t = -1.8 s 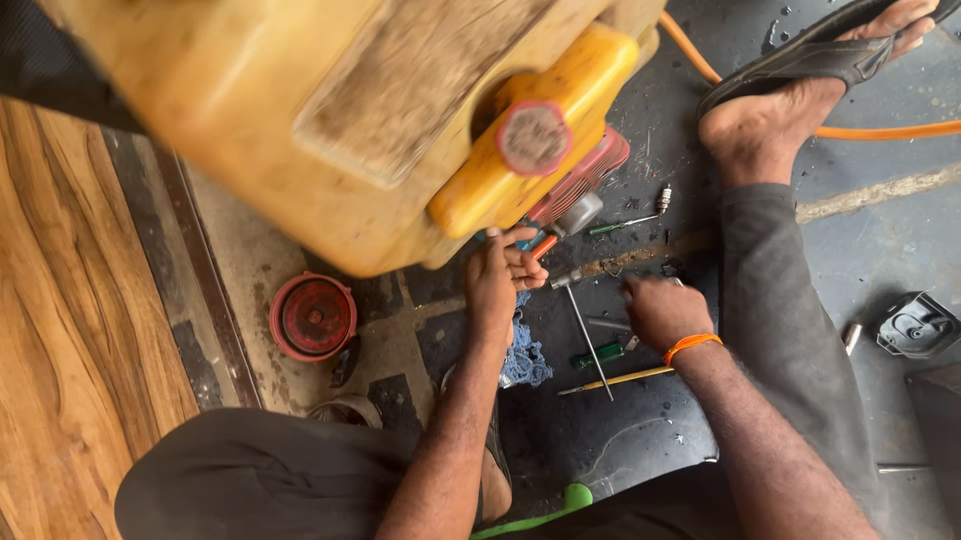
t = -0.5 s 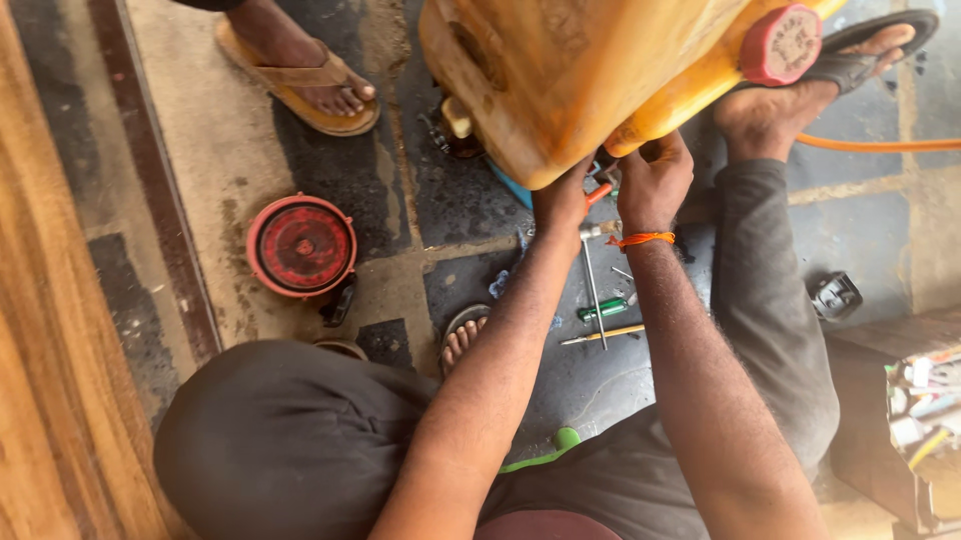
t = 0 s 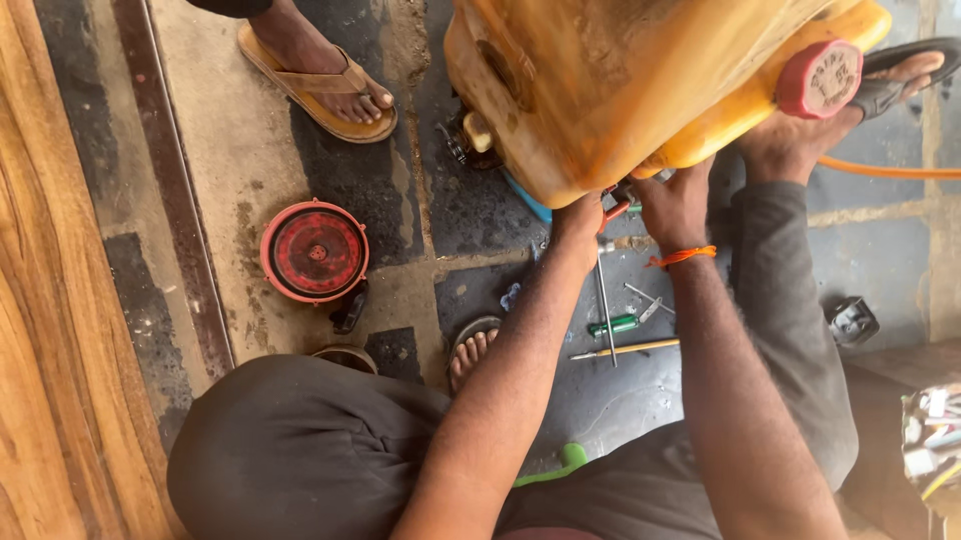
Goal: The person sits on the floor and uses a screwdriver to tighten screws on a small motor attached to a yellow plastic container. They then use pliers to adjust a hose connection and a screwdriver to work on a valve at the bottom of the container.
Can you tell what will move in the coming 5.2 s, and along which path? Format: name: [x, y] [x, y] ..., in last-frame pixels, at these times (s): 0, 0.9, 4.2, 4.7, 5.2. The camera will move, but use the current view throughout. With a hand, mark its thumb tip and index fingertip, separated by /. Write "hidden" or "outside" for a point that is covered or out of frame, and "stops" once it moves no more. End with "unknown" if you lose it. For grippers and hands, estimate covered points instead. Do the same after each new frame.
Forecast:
yellow tank motor sprayer: [616, 83] [613, 71] hidden hidden [755, 21]
metal T-handle socket wrench: [605, 303] [605, 303] hidden [675, 277] [693, 353]
left hand: [608, 165]/[603, 158] [585, 177]/[581, 172] unknown
right hand: [624, 167]/[671, 117] [621, 160]/[668, 131] [717, 189]/[707, 161] [696, 312]/[702, 313] [545, 332]/[543, 303]

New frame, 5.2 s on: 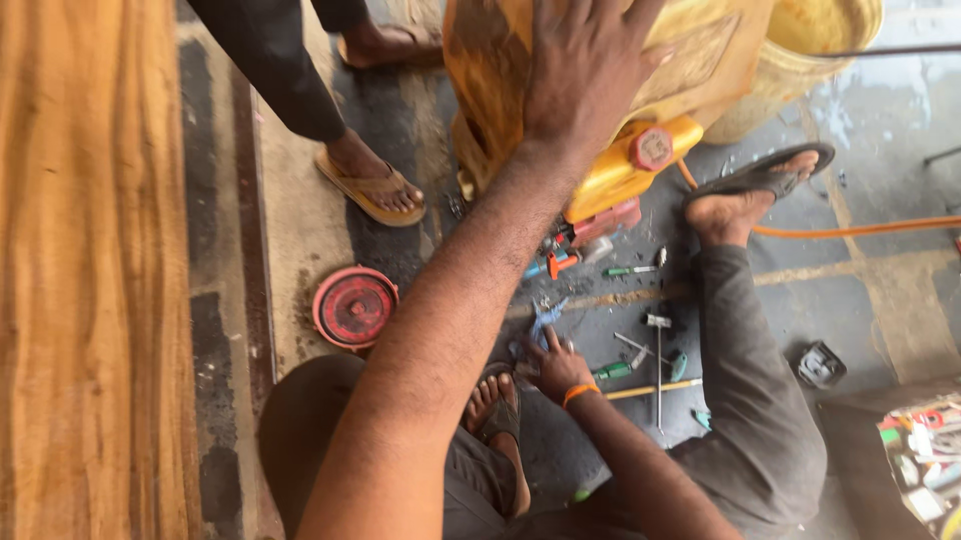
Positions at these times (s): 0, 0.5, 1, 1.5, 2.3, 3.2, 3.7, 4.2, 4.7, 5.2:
yellow tank motor sprayer: [601, 105] [599, 108] [606, 102] [626, 110] [625, 102] [619, 88] [597, 95] [608, 63] [609, 102] [551, 100]
orange starter cord handle: [559, 264] [559, 264] [605, 274] hidden hidden hidden [693, 345] [679, 335] [661, 321] [654, 262]
frayed blue rag: [541, 330] [603, 336] [710, 347] stops
left hand: [664, 54]/outside [660, 57]/outside [673, 49]/outside [679, 58]/outside [687, 44]/outside [664, 46]/outside [663, 50]/outside [698, 8]/outside [654, 49]/outside [431, 34]/[384, 24]
right hand: [531, 370]/[527, 346] [576, 327]/[583, 297] [605, 289]/[610, 302] [600, 284]/[592, 294] [631, 281]/[610, 305] [651, 287]/[628, 310] [684, 299]/[658, 330] [663, 303]/[642, 311] [690, 297]/[663, 285] [703, 446]/[719, 448]

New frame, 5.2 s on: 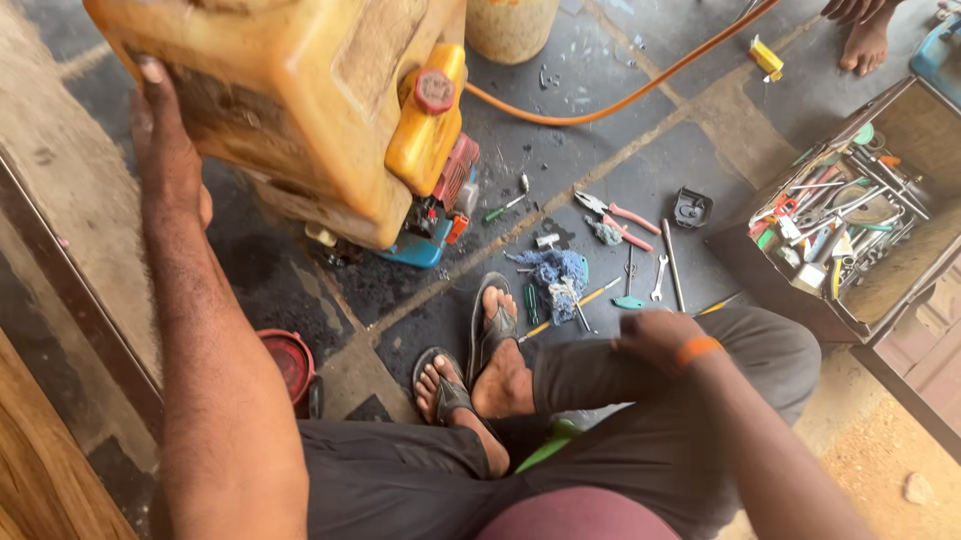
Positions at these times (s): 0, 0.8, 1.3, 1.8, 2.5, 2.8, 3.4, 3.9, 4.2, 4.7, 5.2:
yellow tank motor sprayer: [308, 105] [313, 129] [381, 100] [381, 103] stops
green screwdriver handle: [532, 301] [532, 301] [555, 267] [593, 209] [498, 308] [508, 341] [517, 359] [546, 381] [586, 324] [565, 308] [559, 301]
long yellow screwdriver shaft: [571, 309] [586, 305] [596, 303] [619, 228] [625, 281] [647, 253] [637, 256] [616, 252] [562, 203] [515, 234] [510, 227]
left hand: [158, 88]/[135, 93] [228, 111]/[192, 115] outside unknown
right hand: [618, 343]/[635, 339] [557, 302]/[548, 292] [532, 307]/[534, 291] [582, 210]/[595, 202] [687, 218]/[680, 211] [749, 215]/[733, 205] [716, 216]/[703, 216] [627, 234]/[608, 243] [561, 284]/[552, 281] [549, 295]/[544, 273] [544, 285]/[537, 266]

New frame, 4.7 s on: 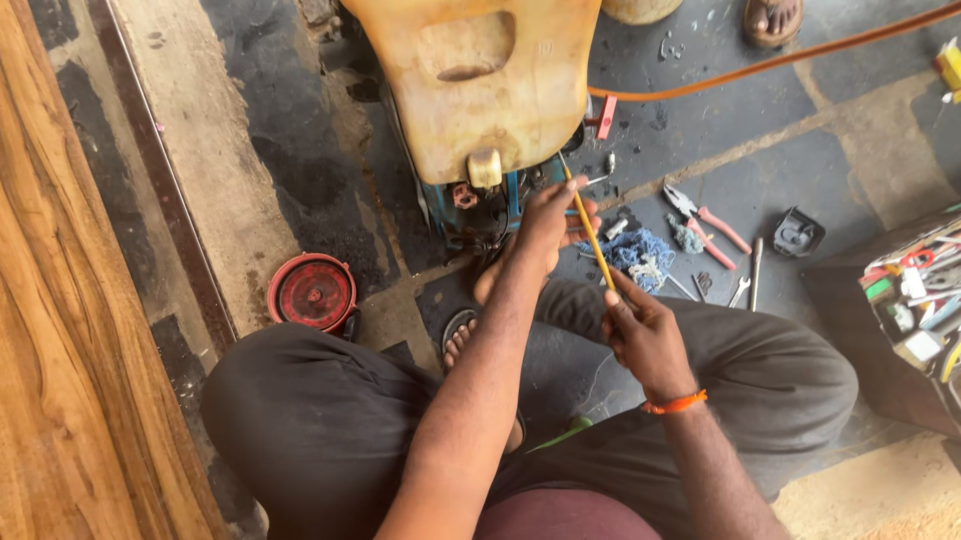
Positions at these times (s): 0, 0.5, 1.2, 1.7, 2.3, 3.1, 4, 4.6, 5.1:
green screwdriver handle: [622, 315] [618, 307] [614, 311] [603, 284] [617, 290] [617, 303] [624, 303] [636, 291] [633, 285]
long yellow screwdriver shaft: [587, 225] [583, 219] [579, 217] [571, 202] [585, 210] [581, 216] [588, 212] [591, 204] [587, 200]
left hand: [570, 186]/[585, 182] [567, 177]/[582, 173] [515, 169]/[505, 163] [520, 160]/[515, 171] [603, 199]/[610, 214] [585, 200]/[603, 208] [580, 199]/[607, 205] [580, 191]/[599, 204] [572, 185]/[589, 198]
right hand: [608, 298]/[607, 273] [605, 286]/[602, 263] [612, 276]/[582, 269] [583, 271]/[597, 259] [600, 281]/[622, 260] [612, 305]/[619, 290] [633, 305]/[620, 296] [631, 291]/[636, 266] [621, 291]/[635, 263]

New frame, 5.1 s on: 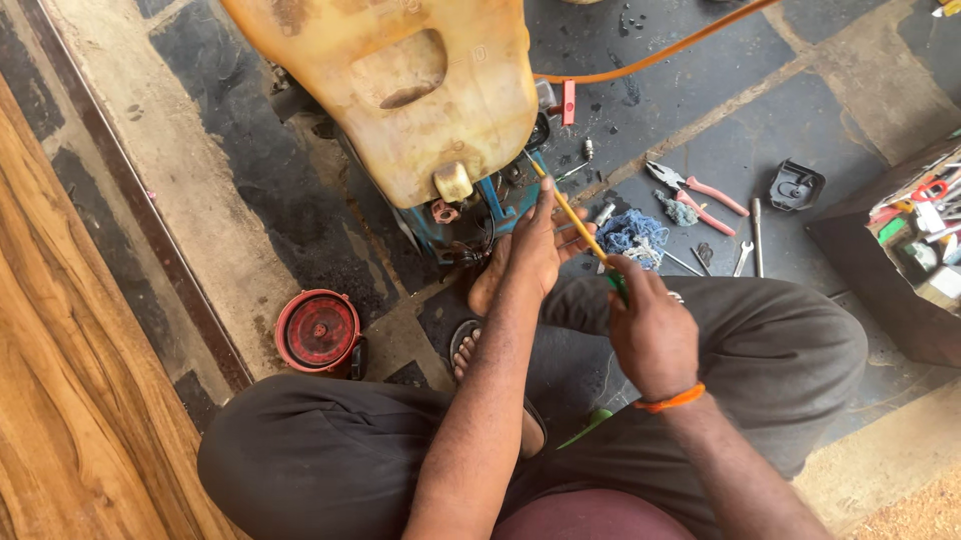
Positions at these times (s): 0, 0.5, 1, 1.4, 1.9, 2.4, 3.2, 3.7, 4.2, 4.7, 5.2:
green screwdriver handle: [622, 285] [628, 306] [625, 297] [621, 308] [612, 289] [618, 290] [602, 294] [606, 256] [614, 298] [624, 308] [627, 319]
long yellow screwdriver shaft: [565, 206] [573, 218] [575, 212] [571, 219] [567, 212] [563, 211] [555, 217] [557, 194] [565, 227] stops
left hand: [549, 191]/[570, 199] [561, 199]/[579, 189] [567, 193]/[584, 185] [510, 203]/[511, 201] [489, 182]/[488, 187] [487, 181]/[486, 184] [488, 183]/[484, 182] [485, 179]/[482, 179] [576, 220]/[586, 231] [571, 224]/[590, 233] [562, 211]/[587, 220]
right hand: [609, 294]/[620, 263] [614, 300]/[621, 280] [613, 292]/[619, 277] [620, 277]/[596, 280] [603, 267]/[595, 261] [608, 266]/[584, 264] [604, 270]/[576, 267] [593, 258]/[600, 249] [605, 290]/[627, 265] [628, 311]/[631, 296] [638, 306]/[623, 313]

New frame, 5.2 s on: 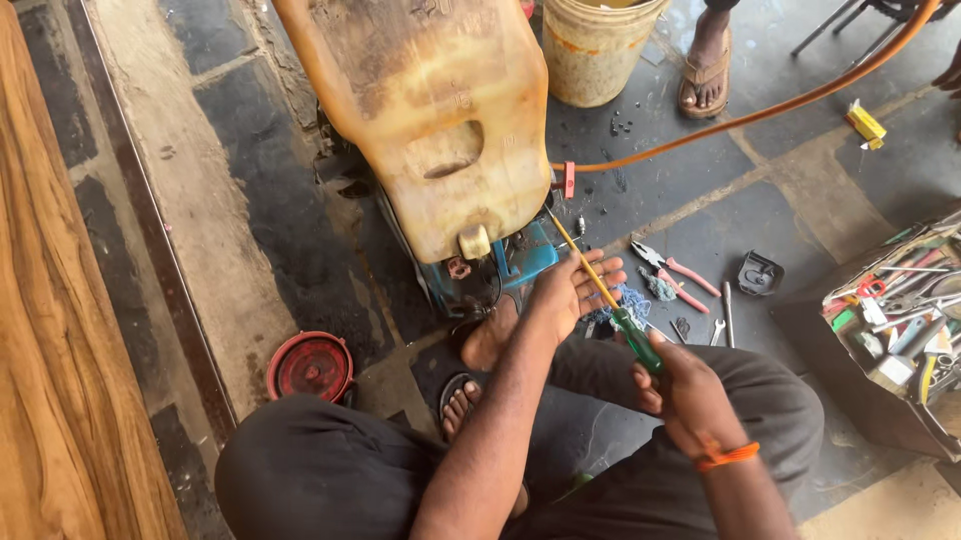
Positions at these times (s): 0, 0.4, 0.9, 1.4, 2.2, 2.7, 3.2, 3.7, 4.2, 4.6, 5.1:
green screwdriver handle: [637, 341] [631, 338] [641, 330] [634, 344] [638, 334] [641, 345] [635, 342] [621, 340] [620, 340] [620, 339] [613, 332]
long yellow screwdriver shaft: [583, 260] [579, 257] [584, 251] [581, 255] [584, 246] [582, 255] [579, 262] [568, 259] stops
left hand: [576, 243]/[597, 253] [572, 237]/[597, 250] [582, 242]/[591, 250] [578, 240]/[594, 250] [583, 238]/[595, 247] [570, 237]/[592, 245] [569, 245]/[587, 248] [560, 244]/[576, 245] [560, 242]/[576, 244] [560, 242]/[578, 243] [556, 237]/[567, 247]
right hand: [648, 328]/[632, 336] [641, 333]/[621, 330] [631, 337]/[638, 312] [640, 338]/[632, 321] [638, 332]/[637, 315] [643, 325]/[627, 323] [626, 337]/[623, 321] [618, 330]/[609, 320] [616, 329]/[608, 322] [615, 330]/[608, 322] [603, 334]/[619, 301]

